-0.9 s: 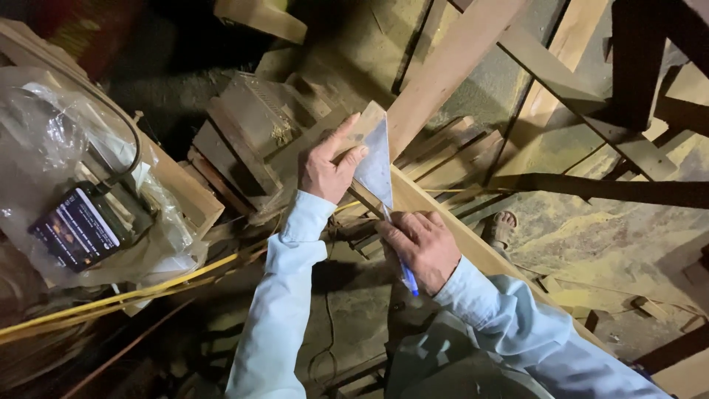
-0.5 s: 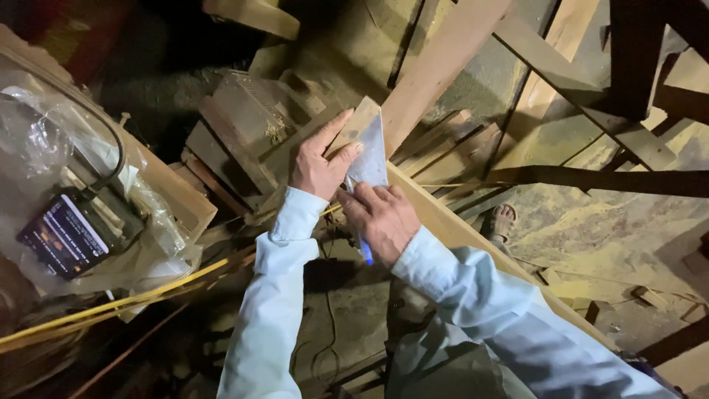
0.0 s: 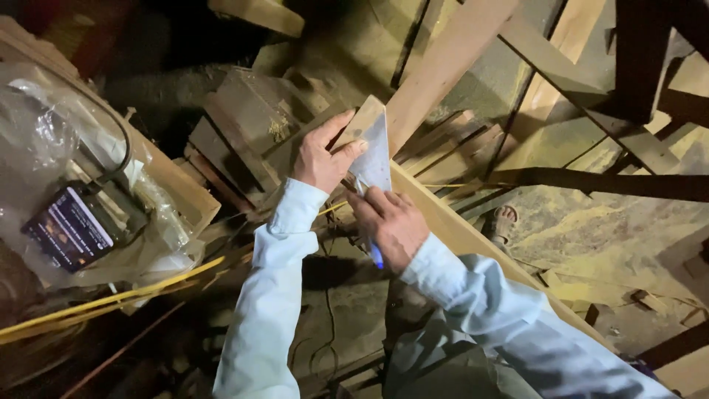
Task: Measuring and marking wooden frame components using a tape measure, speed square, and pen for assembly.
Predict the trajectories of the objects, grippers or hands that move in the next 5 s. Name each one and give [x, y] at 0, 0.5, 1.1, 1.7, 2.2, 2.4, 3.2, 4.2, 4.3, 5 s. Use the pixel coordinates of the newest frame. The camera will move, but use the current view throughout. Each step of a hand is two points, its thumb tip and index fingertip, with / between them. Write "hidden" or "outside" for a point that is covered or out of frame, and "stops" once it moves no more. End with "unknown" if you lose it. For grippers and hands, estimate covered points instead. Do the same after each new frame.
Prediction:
triangular metal speed square with wooden fence: [371, 145] [368, 143] [369, 145] [370, 142] [357, 212] [635, 396] outside outside outside hidden
blue ballpoint pen: [371, 238] [355, 240] [359, 249] [359, 245] [611, 382] outside outside outside outside [463, 99]
blue and black tape measure: hidden hidden hidden hidden hidden hidden outside outside outside [338, 253]
left hand: [366, 141]/[353, 111] [363, 143]/[355, 123] [363, 144]/[353, 123] [363, 142]/[353, 127] [352, 206]/[345, 205] [607, 397]/[603, 372] outside outside outside [355, 215]/[359, 211]
right hand: [355, 215]/[351, 202] [348, 211]/[350, 204] [351, 217]/[353, 212] [359, 223]/[360, 215] [558, 361]/[545, 328] outside/[607, 376] outside outside outside [430, 94]/[442, 76]

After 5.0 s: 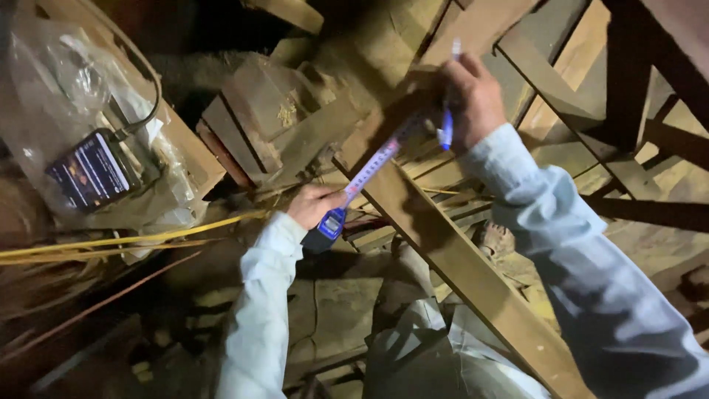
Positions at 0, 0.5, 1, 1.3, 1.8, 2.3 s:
blue ballpoint pen: [450, 102] [452, 98] [411, 107] [411, 144] [419, 102] [415, 118]
blue and black tape measure: [326, 228] [333, 214] [335, 213] [313, 225] [337, 217] [334, 212]
left hand: [347, 198]/[351, 196] [357, 184]/[360, 189] [358, 184]/[357, 190] [345, 204]/[338, 206] [362, 186]/[358, 196] [358, 183]/[349, 192]
right hand: [422, 94]/[433, 80] [432, 98]/[436, 82] [375, 121]/[383, 134] [367, 140]/[373, 139] [380, 108]/[380, 117] [383, 137]/[382, 132]

